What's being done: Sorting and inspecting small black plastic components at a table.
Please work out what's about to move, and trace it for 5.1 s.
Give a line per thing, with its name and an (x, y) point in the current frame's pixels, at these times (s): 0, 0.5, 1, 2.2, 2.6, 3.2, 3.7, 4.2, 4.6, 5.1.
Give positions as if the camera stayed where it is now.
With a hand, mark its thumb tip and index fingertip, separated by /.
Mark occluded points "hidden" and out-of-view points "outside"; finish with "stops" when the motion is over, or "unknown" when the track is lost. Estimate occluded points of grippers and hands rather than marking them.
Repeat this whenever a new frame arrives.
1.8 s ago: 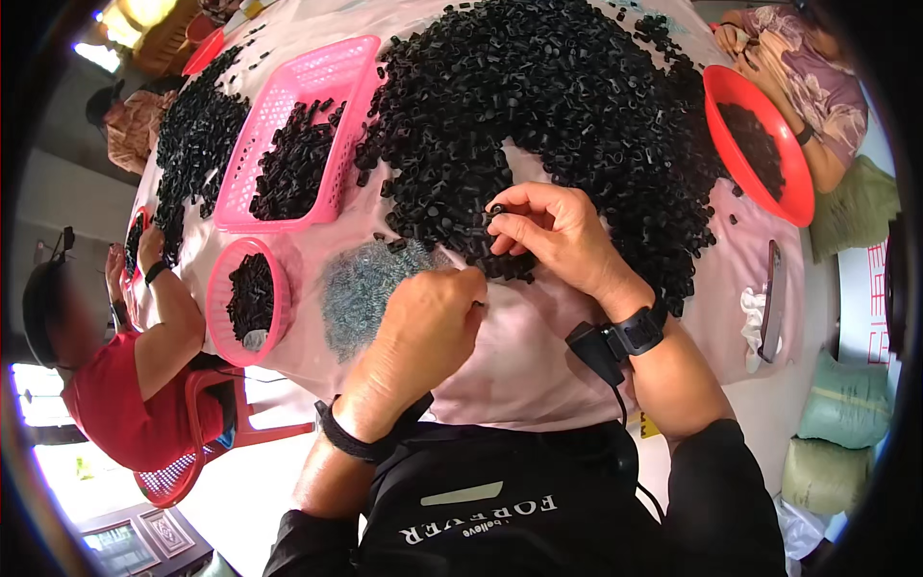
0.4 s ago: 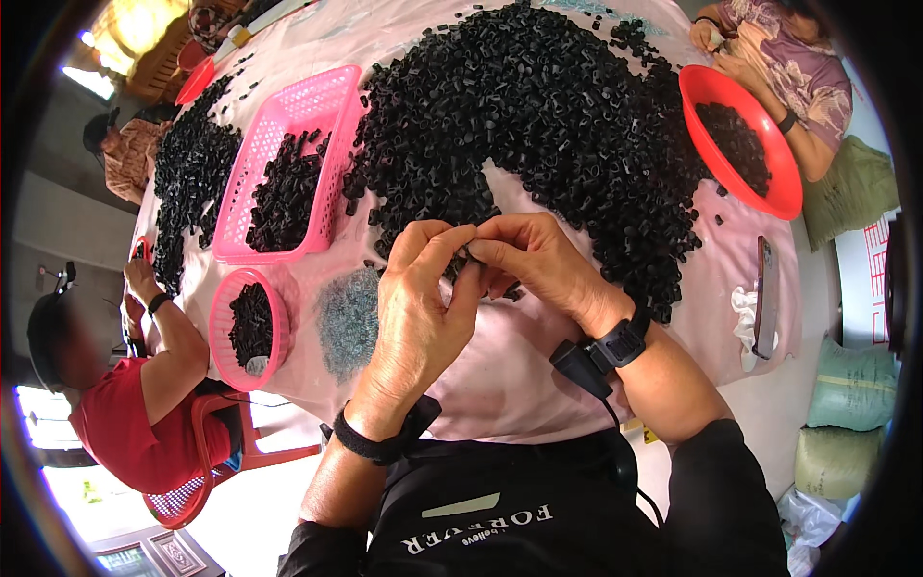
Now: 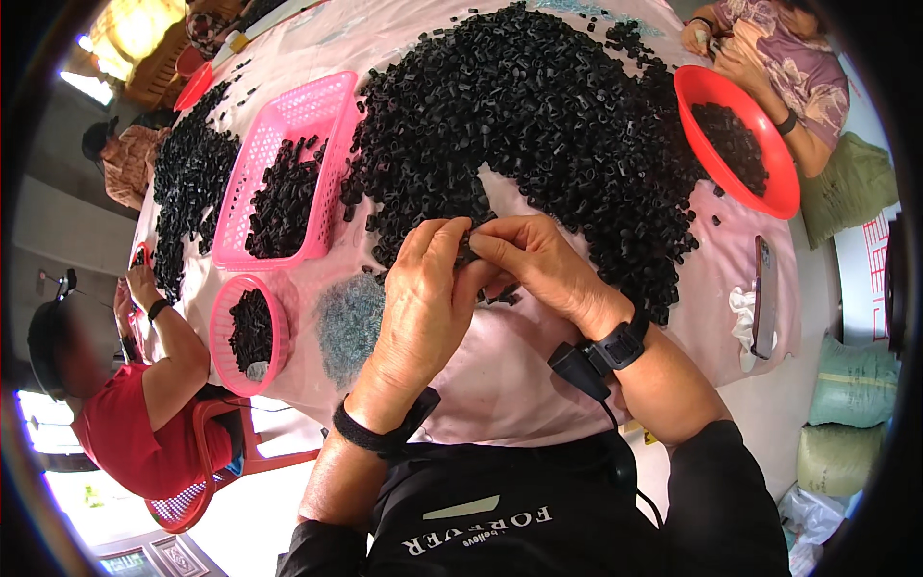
small black plastic clip half: hidden hidden hidden (479, 269) (471, 237) (497, 214) (473, 238) (467, 246) (474, 233) (512, 187)
left hand: (476, 268)/(464, 221) (478, 265)/(477, 225) (376, 219)/(374, 201) (480, 278)/(480, 260) (464, 253)/(460, 242) (437, 307)/(441, 296) (446, 298)/(448, 285) (453, 249)/(451, 243) (459, 234)/(459, 231) (487, 258)/(496, 246)
right hand: (470, 239)/(460, 254) (477, 235)/(469, 257) (530, 175)/(511, 193) (517, 185)/(504, 198) (480, 230)/(477, 231) (498, 200)/(489, 209) (471, 245)/(464, 236) (468, 255)/(459, 248) (471, 243)/(463, 240) (508, 193)/(504, 188)

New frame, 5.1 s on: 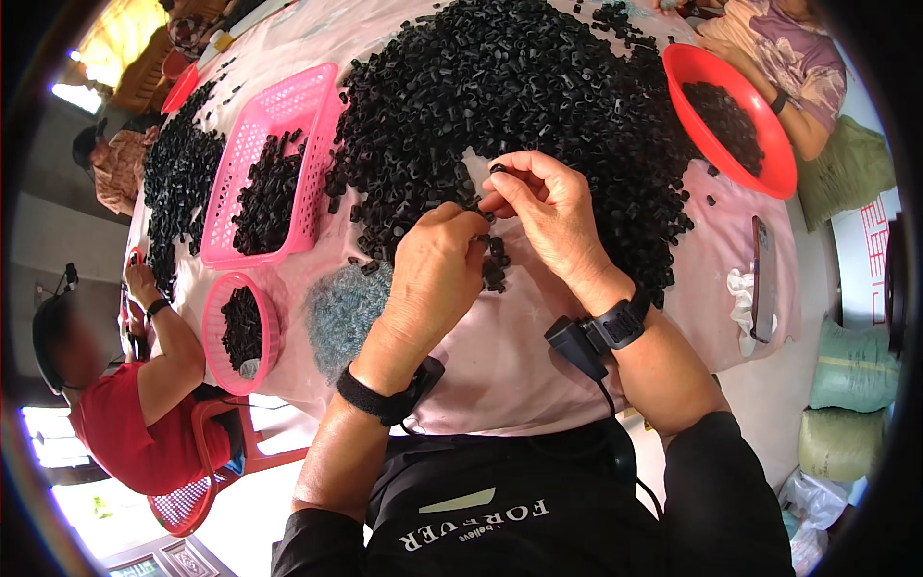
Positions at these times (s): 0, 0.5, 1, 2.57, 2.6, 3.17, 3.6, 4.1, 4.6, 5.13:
small black plastic clip half: (498, 170) (491, 176) (462, 214) (474, 213) (473, 213) (467, 211) (464, 211) hidden hidden hidden
left hand: (475, 244)/(484, 231) (459, 228)/(465, 221) (447, 211)/(448, 204) (467, 227)/(471, 186) (470, 231)/(473, 187) (466, 227)/(465, 185) (462, 221)/(462, 188) (455, 244)/(461, 229) (505, 275)/(509, 263) (461, 253)/(464, 240)
right hand: (494, 177)/(489, 171) (486, 184)/(483, 176) (460, 228)/(453, 223) (473, 203)/(462, 212) (473, 202)/(461, 211) (471, 206)/(460, 220) (473, 196)/(462, 219) (502, 164)/(491, 181) (508, 161)/(497, 176) (500, 168)/(490, 184)

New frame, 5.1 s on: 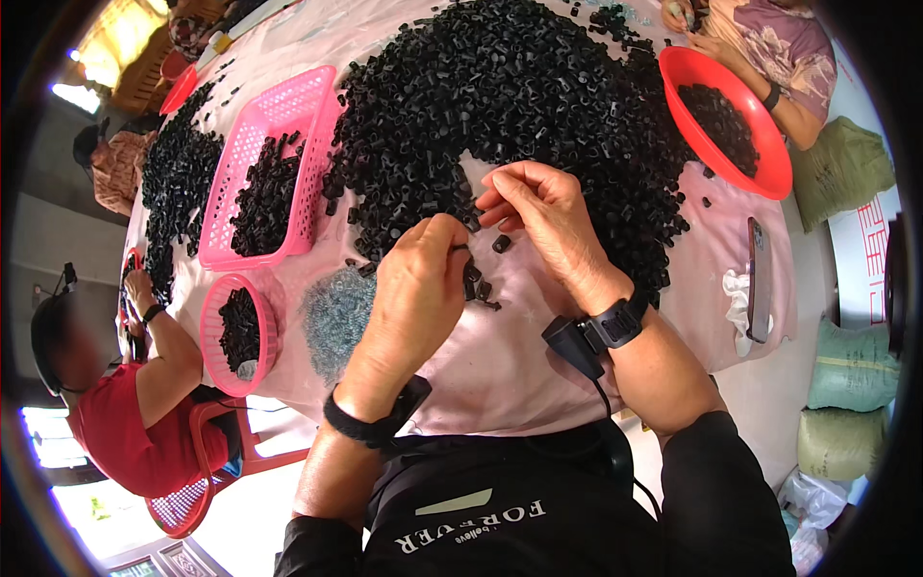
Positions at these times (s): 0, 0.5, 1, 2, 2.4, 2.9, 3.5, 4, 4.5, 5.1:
small black plastic clip half: hidden hidden hidden (468, 229) (464, 230) (467, 237) (484, 201) (486, 191) (495, 186) (489, 197)
left hand: (457, 256)/(460, 243) (461, 291)/(470, 273) (472, 292)/(480, 273) (433, 268)/(434, 263) (435, 269)/(439, 256) (447, 271)/(453, 234) (459, 306)/(461, 294) (468, 308)/(479, 287) (438, 305)/(426, 295) (443, 298)/(449, 289)
right hand: (496, 171)/(486, 187) (500, 201)/(494, 206) (506, 235)/(497, 232) (474, 228)/(467, 220) (469, 229)/(461, 227) (467, 228)/(461, 225) (477, 208)/(471, 195) (481, 197)/(477, 192) (497, 183)/(490, 186) (490, 194)/(486, 203)

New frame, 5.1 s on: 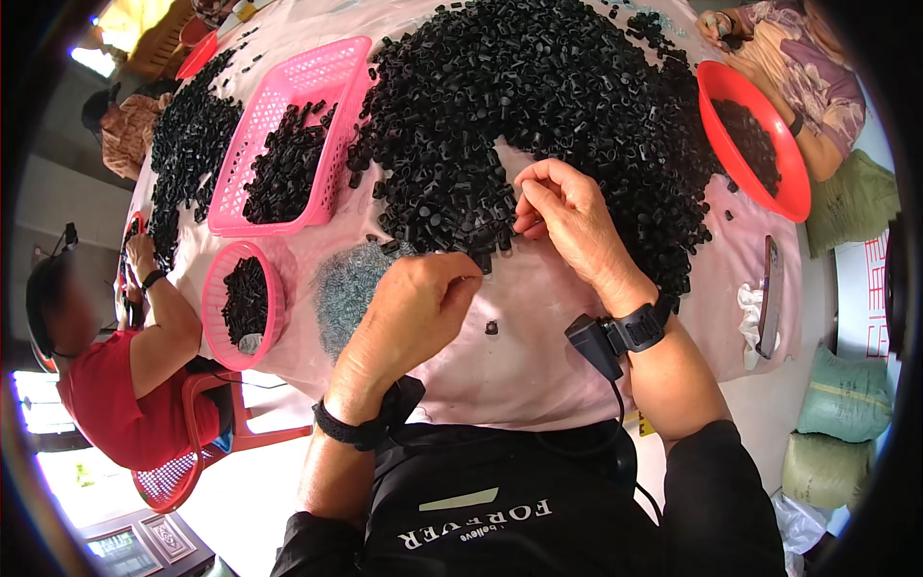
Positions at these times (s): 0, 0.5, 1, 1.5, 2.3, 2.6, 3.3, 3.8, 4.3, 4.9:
small black plastic clip half: (521, 185) (523, 175) (518, 183) (513, 184) (498, 200) (486, 242) (480, 242) (480, 238) (484, 232) (506, 190)
tiny metal spring: hidden hidden hidden hidden (457, 294) (468, 267) (472, 249) (474, 240) hidden hidden
left hand: (466, 283)/(471, 274) (478, 262)/(482, 242) (424, 257)/(426, 251) (421, 289)/(428, 278) (454, 299)/(453, 282) (463, 280)/(462, 260) (465, 260)/(469, 244) (465, 244)/(476, 223) (471, 236)/(473, 231) (484, 328)/(484, 313)
right hand: (523, 181)/(516, 190) (526, 174)/(517, 176) (519, 184)/(514, 190) (512, 187)/(505, 187) (497, 205)/(491, 202) (475, 257)/(475, 249) (477, 255)/(468, 249) (475, 250)/(470, 246) (477, 244)/(471, 240) (500, 196)/(496, 196)

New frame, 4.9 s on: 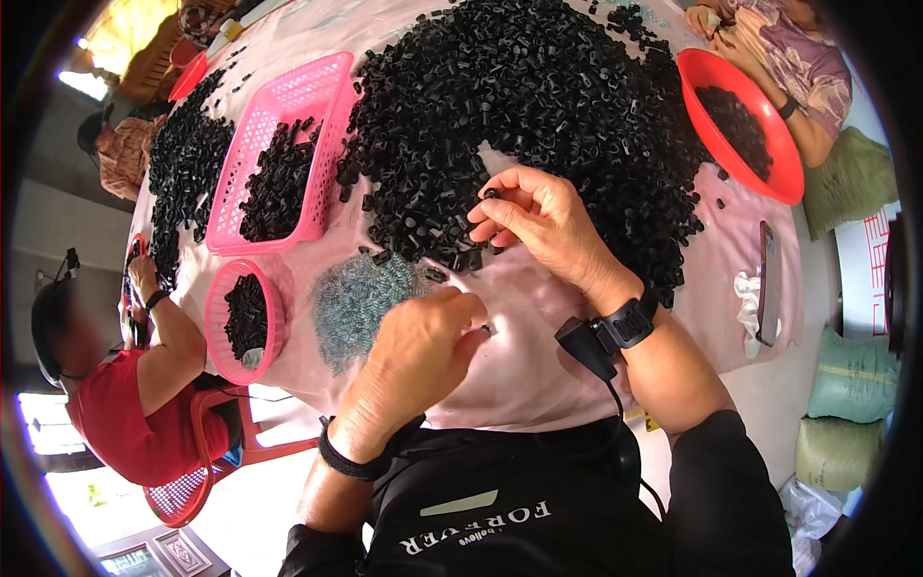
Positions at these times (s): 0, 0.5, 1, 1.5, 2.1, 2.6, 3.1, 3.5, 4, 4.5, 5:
small black plastic clip half: (490, 195) (476, 212) (464, 234) (472, 239) (465, 226) (472, 226) (484, 219) hidden hidden hidden hidden
small black plastic clip half: (486, 329) (473, 286) (457, 238) (469, 242) (462, 230) (471, 228) (482, 221) hidden hidden hidden hidden
small black plastic clip half: hidden hidden hidden hidden hidden hidden hidden hidden (437, 279) (458, 247) (513, 167)
left hand: (477, 332)/(476, 318) (451, 276)/(458, 266) (453, 227)/(452, 217) (457, 234)/(463, 217) (471, 249)/(461, 204) (475, 249)/(463, 205) (483, 234)/(475, 197) (291, 165)/(252, 138) (426, 289)/(433, 269) (448, 258)/(449, 239) (473, 261)/(477, 245)
right hand: (484, 201)/(482, 201) (471, 220)/(468, 217) (460, 242)/(456, 243) (467, 225)/(458, 238) (468, 225)/(459, 243) (473, 220)/(467, 238) (486, 199)/(473, 222) (523, 156)/(507, 176) (506, 170)/(492, 182) (476, 213)/(473, 216) (509, 169)/(499, 163)

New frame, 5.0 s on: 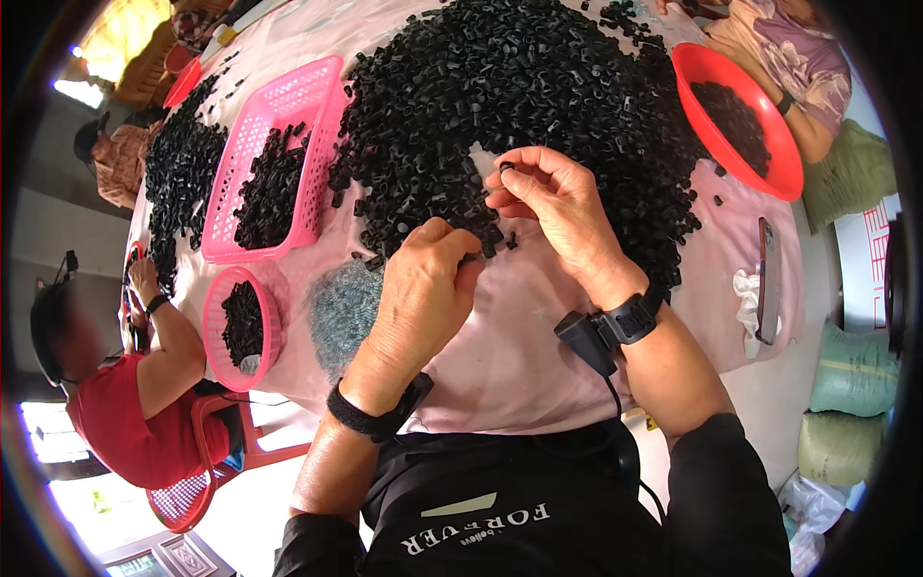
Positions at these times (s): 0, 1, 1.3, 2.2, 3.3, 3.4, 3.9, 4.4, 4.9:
small black plastic clip half: (506, 169) (502, 173) (489, 183) (461, 235) (457, 234) (457, 232) (462, 218) (467, 216) (458, 223)
small black plastic clip half: hidden hidden (473, 300) (473, 300) (473, 300) (473, 300) (473, 300) (464, 266) (453, 227)
left hand: (468, 264)/(471, 248) (461, 270)/(457, 258) (453, 308)/(453, 295) (435, 284)/(435, 274) (443, 232)/(449, 221) (442, 233)/(447, 224) (439, 246)/(444, 237) (461, 301)/(473, 290) (445, 220)/(448, 204)
right hand: (502, 170)/(492, 164) (499, 177)/(489, 166) (487, 190)/(474, 180) (464, 243)/(453, 236) (458, 243)/(450, 237) (458, 243)/(450, 238) (464, 228)/(455, 227) (467, 224)/(460, 220) (459, 234)/(451, 235)

